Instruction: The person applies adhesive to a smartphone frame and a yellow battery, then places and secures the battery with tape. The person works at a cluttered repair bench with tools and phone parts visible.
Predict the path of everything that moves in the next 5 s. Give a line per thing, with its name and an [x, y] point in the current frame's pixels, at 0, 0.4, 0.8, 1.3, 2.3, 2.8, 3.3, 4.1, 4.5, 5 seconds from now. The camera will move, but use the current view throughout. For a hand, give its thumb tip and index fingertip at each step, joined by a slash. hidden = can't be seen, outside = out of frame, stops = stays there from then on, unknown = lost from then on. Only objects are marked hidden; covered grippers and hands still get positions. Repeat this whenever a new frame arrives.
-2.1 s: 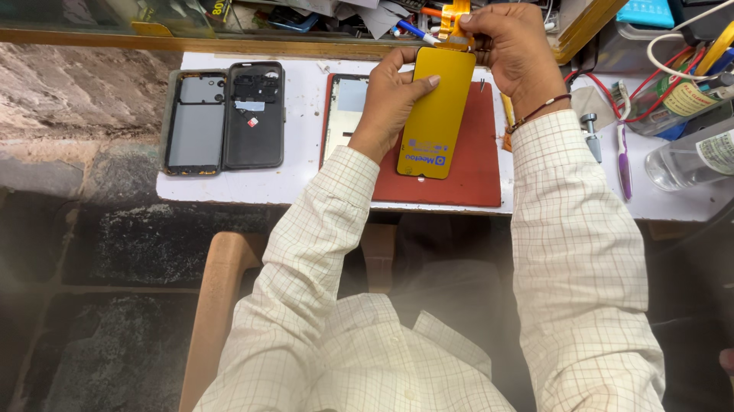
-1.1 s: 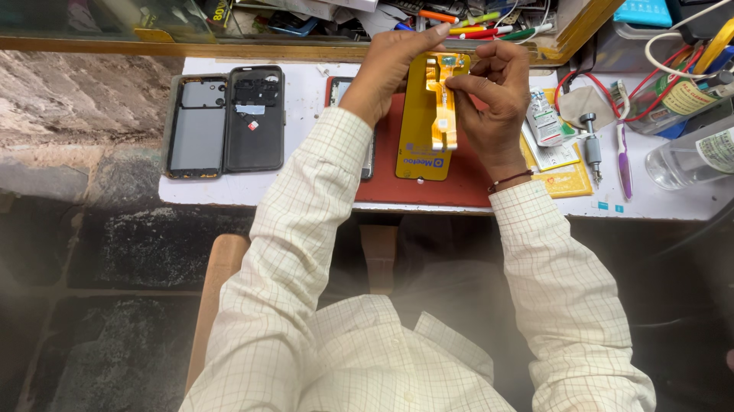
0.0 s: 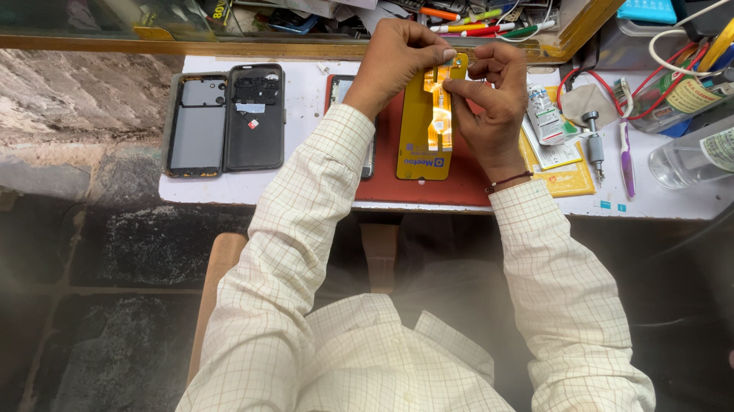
yellow phone display panel with flex cable: [430, 117] [430, 117] [430, 116] [433, 117] [422, 139] [429, 144] [425, 150] stops
left hand: [450, 53]/[447, 50] [450, 56]/[448, 52] [450, 62]/[446, 49] [454, 73]/[443, 20] [416, 101]/[412, 85] [421, 111]/[409, 93] [345, 155]/[346, 141] [443, 153]/[442, 102] [435, 150]/[441, 109] [445, 159]/[440, 111]
right hand: [445, 91]/[447, 84] [445, 93]/[448, 88] [460, 93]/[459, 84] [442, 47]/[450, 41] [555, 31]/[570, 14] [722, 49]/outside [673, 80]/[684, 59] [458, 144]/[449, 129] [452, 149]/[445, 129] [457, 141]/[445, 131]

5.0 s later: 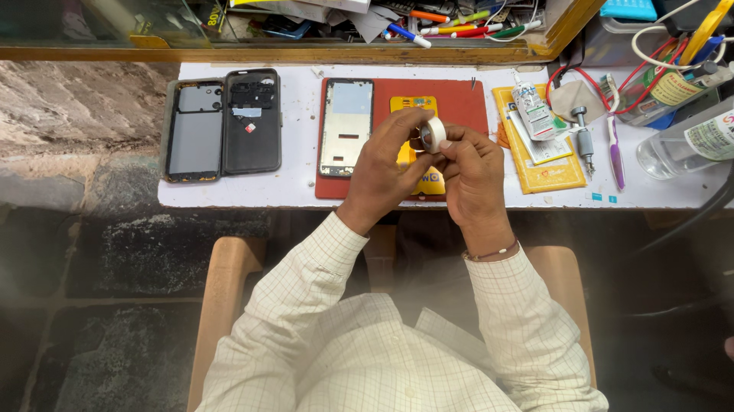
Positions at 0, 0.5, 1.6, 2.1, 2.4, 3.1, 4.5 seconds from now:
white tape roll: [432, 135] [435, 128] [429, 129] [436, 132] [435, 127] [446, 94] [463, 81]
left hand: [437, 158]/[429, 112] [419, 135]/[421, 121] [419, 135]/[412, 130] [411, 124]/[412, 127] [425, 128]/[418, 125] [410, 91]/[403, 111] [407, 79]/[411, 86]
right hand: [447, 141]/[436, 132] [437, 138]/[434, 124] [433, 138]/[433, 127] [447, 135]/[440, 130] [442, 133]/[442, 131] [444, 100]/[445, 89] [460, 90]/[462, 77]

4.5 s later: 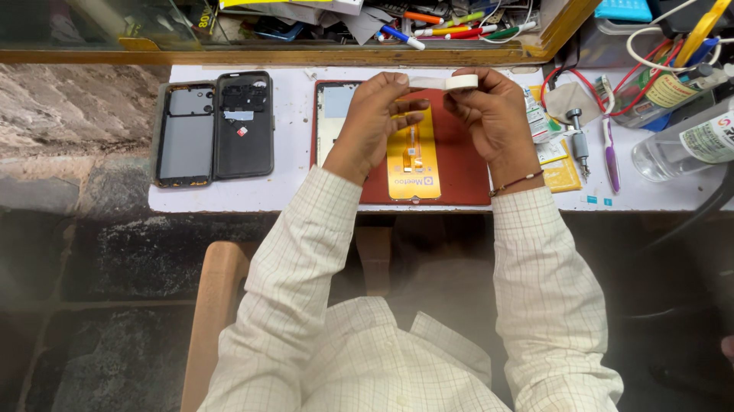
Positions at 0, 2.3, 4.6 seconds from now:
white tape roll: [461, 84] [439, 89] [441, 91]
short strip of translucent tape: [425, 82] [402, 91] [394, 91]
left hand: [403, 81]/[408, 88] [377, 83]/[383, 93] [371, 84]/[380, 97]
right hand: [458, 92]/[460, 79] [702, 60]/[730, 38] [693, 28]/[707, 9]

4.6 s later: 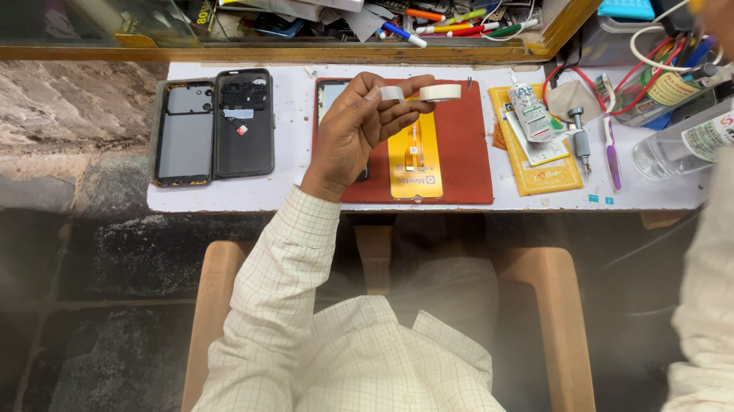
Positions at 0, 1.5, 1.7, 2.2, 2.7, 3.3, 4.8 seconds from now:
yellow phone display panel with flex cable: [414, 150] [414, 150] [414, 150] [414, 150] [416, 151] [410, 151] [433, 110]
white tape roll: [440, 93] [593, 108] stops
short strip of translucent tape: [395, 93] [426, 135] [428, 136] [438, 116] [441, 89] [432, 80] [485, 68]
left hand: [372, 87]/[380, 99] [408, 128]/[405, 90] [407, 127]/[404, 90] [409, 107]/[408, 97] [420, 128]/[403, 116] [408, 121]/[389, 113] [431, 67]/[428, 54]
right hand: [688, 30]/[702, 10] [458, 126]/[428, 122] [458, 133]/[444, 128] [472, 111]/[466, 112] [459, 91]/[446, 107] [447, 83]/[442, 100] [504, 74]/[496, 51]

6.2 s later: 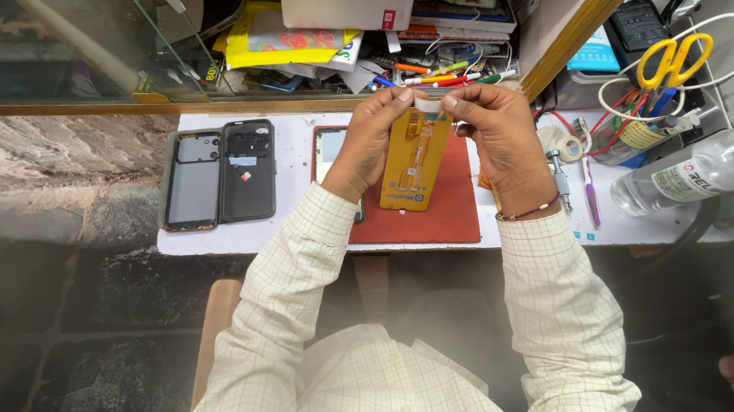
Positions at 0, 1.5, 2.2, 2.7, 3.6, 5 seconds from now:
left hand: [406, 92]/[420, 98] [402, 96]/[406, 101] [406, 99]/[412, 101] [422, 91]/[408, 107] [431, 106]/[410, 107] [412, 102]/[420, 97]
right hand: [452, 100]/[452, 98] [444, 99]/[443, 100] [443, 102]/[444, 100] [440, 109]/[442, 102] [442, 120]/[442, 102] [447, 98]/[447, 93]

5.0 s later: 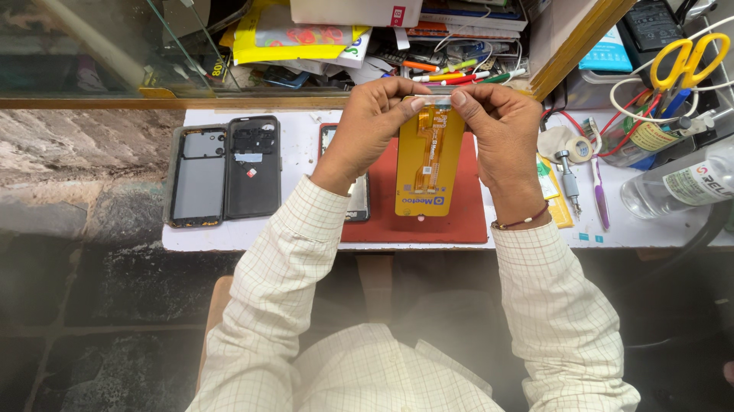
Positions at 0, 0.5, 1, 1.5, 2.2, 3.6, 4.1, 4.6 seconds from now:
yellow phone display panel with flex cable: [429, 158] [424, 155] [428, 146] [423, 144] [421, 145] stops
left hand: [421, 100]/[429, 95] [430, 107]/[431, 103] [420, 109]/[404, 100] [420, 102]/[408, 99] [423, 105]/[407, 103] [419, 97]/[417, 63] [414, 104]/[410, 57] [413, 103]/[406, 53]
right hand: [457, 96]/[456, 91] [457, 101]/[451, 97] [457, 90]/[452, 89] [449, 95]/[443, 92] [451, 91]/[445, 89] [439, 96]/[438, 88] [423, 89]/[429, 77] [421, 84]/[426, 78]

